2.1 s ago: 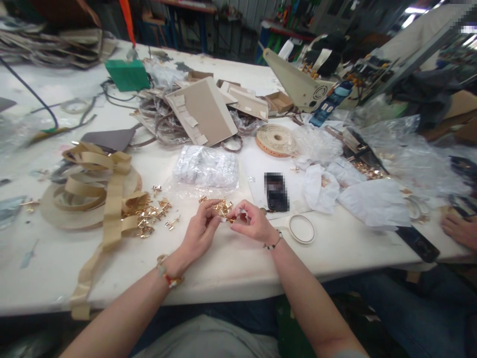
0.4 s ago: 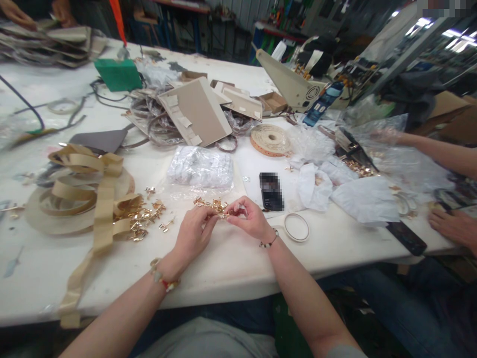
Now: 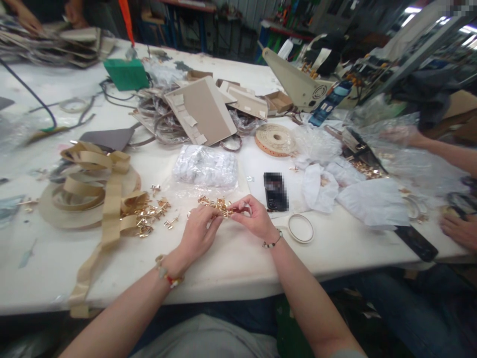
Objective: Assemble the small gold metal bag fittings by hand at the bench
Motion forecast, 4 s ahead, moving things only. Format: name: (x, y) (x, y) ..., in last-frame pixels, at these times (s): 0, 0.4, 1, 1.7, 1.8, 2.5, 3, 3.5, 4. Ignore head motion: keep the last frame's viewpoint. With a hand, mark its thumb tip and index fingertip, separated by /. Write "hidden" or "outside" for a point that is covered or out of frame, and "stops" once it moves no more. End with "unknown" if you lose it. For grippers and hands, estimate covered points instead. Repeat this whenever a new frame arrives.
small gold metal fitting: (227, 214) (227, 214) (227, 215) (227, 214) (227, 214) (227, 217) (211, 211) (222, 214) (226, 217)
left hand: (220, 217)/(221, 219) (220, 216)/(219, 219) (220, 214)/(218, 214) (221, 216)/(221, 215) (221, 217)/(221, 215) (226, 220)/(225, 216) (212, 210)/(210, 217) (223, 220)/(216, 210) (226, 222)/(227, 225)
right hand: (230, 215)/(241, 210) (230, 216)/(240, 212) (230, 219)/(240, 215) (230, 218)/(241, 213) (230, 218)/(241, 213) (229, 222)/(239, 217) (238, 213)/(236, 215) (232, 217)/(221, 212) (230, 225)/(219, 205)

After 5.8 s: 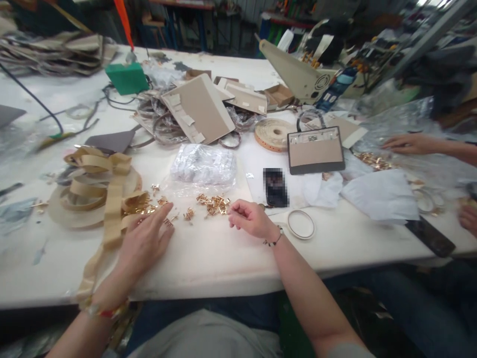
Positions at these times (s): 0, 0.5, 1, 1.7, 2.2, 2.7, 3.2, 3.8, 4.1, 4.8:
small gold metal fitting: hidden (223, 219) (230, 219) (228, 215) (228, 214) (226, 211) (228, 208) (228, 211) (232, 209) (234, 211)
left hand: (171, 224)/(169, 204) (221, 226)/(221, 212) (233, 221)/(234, 209) (227, 219)/(221, 199) (225, 218)/(218, 201) (215, 210)/(220, 203) (220, 215)/(219, 196) (222, 214)/(222, 199) (221, 214)/(219, 213) (227, 214)/(226, 212)
right hand: (229, 218)/(231, 217) (228, 215)/(230, 212) (230, 216)/(235, 209) (230, 219)/(239, 208) (229, 218)/(238, 208) (230, 212)/(240, 202) (230, 213)/(240, 205) (231, 215)/(240, 208) (233, 212)/(243, 205) (232, 216)/(242, 209)

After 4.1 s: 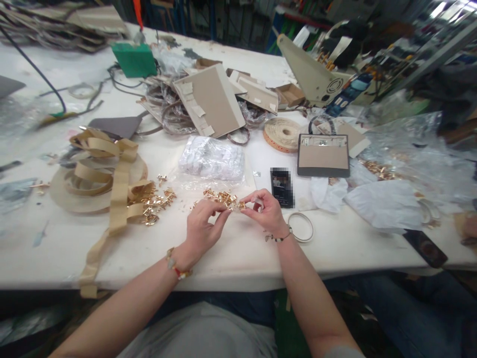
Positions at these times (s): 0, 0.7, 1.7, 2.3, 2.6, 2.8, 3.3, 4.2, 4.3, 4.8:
small gold metal fitting: (240, 206) (241, 208) (212, 197) (237, 210) (234, 208) (233, 208) (234, 211) (236, 214) (235, 215) (158, 193)
left hand: (229, 210)/(226, 209) (234, 211)/(233, 209) (214, 197)/(213, 200) (238, 215)/(236, 209) (234, 212)/(234, 213) (232, 210)/(231, 211) (232, 212)/(235, 210) (234, 216)/(236, 217) (236, 220)/(239, 221) (169, 190)/(155, 169)
right hand: (240, 209)/(251, 203) (239, 213)/(249, 207) (242, 208)/(238, 209) (238, 216)/(231, 192) (237, 215)/(229, 197) (236, 214)/(233, 212) (238, 214)/(232, 215) (237, 216)/(236, 222) (237, 215)/(237, 222) (235, 213)/(235, 209)

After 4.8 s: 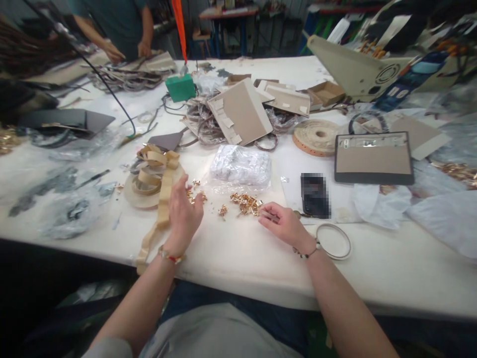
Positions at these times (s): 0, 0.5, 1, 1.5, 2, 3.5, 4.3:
small gold metal fitting: hidden (194, 190) (265, 212) (264, 218) (263, 215) (267, 211) (267, 212)
left hand: (202, 194)/(192, 176) (203, 196)/(189, 176) (263, 217)/(273, 203) (266, 226)/(267, 207) (259, 220)/(262, 203) (262, 214)/(257, 194) (265, 217)/(261, 217)
right hand: (261, 219)/(262, 216) (261, 218)/(261, 214) (263, 216)/(266, 207) (266, 218)/(270, 206) (263, 222)/(268, 209) (268, 216)/(278, 204) (266, 219)/(276, 207)

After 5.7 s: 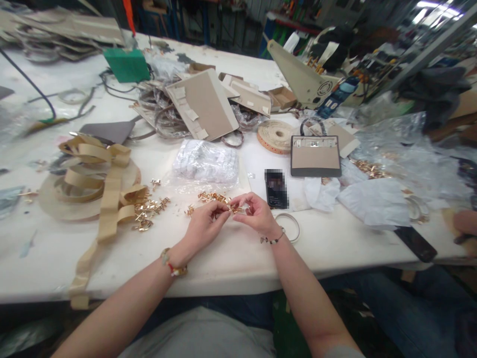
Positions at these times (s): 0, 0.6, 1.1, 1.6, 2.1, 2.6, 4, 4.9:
small gold metal fitting: (235, 209) (235, 206) (234, 205) (235, 204) (234, 208) (235, 207) (212, 201) hidden
left hand: (229, 212)/(229, 213) (230, 209)/(226, 209) (227, 207)/(225, 210) (228, 211)/(226, 213) (227, 213)/(226, 215) (227, 211)/(223, 213) (213, 198)/(210, 207) (247, 215)/(259, 205)
right hand: (232, 217)/(241, 207) (238, 208)/(248, 202) (238, 208)/(248, 202) (239, 209)/(249, 201) (238, 210)/(248, 203) (239, 209)/(249, 201) (244, 199)/(242, 200) (239, 234)/(236, 233)

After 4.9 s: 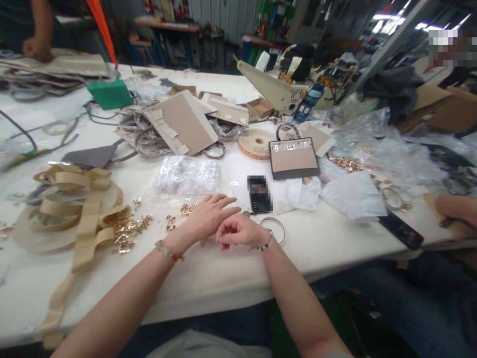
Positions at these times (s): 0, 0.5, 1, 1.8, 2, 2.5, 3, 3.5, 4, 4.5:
thin white tape roll: (273, 231) (273, 231) (273, 231) (273, 231) (273, 231) (273, 231) (273, 231) (273, 241) (302, 230) (297, 230)
left hand: (230, 223)/(241, 212) (251, 215)/(260, 206) (204, 211)/(210, 209) (136, 204)/(135, 205) (133, 201)/(131, 204) (203, 253)/(208, 245) (198, 243)/(202, 242) (196, 248)/(198, 249) (184, 240)/(186, 242) (198, 216)/(199, 216)
right hand: (220, 244)/(217, 243) (219, 253)/(217, 253) (214, 235)/(211, 231) (212, 222)/(211, 220) (212, 223)/(209, 217) (214, 224)/(209, 216) (224, 232)/(216, 227) (283, 234)/(276, 225) (309, 223)/(310, 214) (204, 218)/(200, 220)

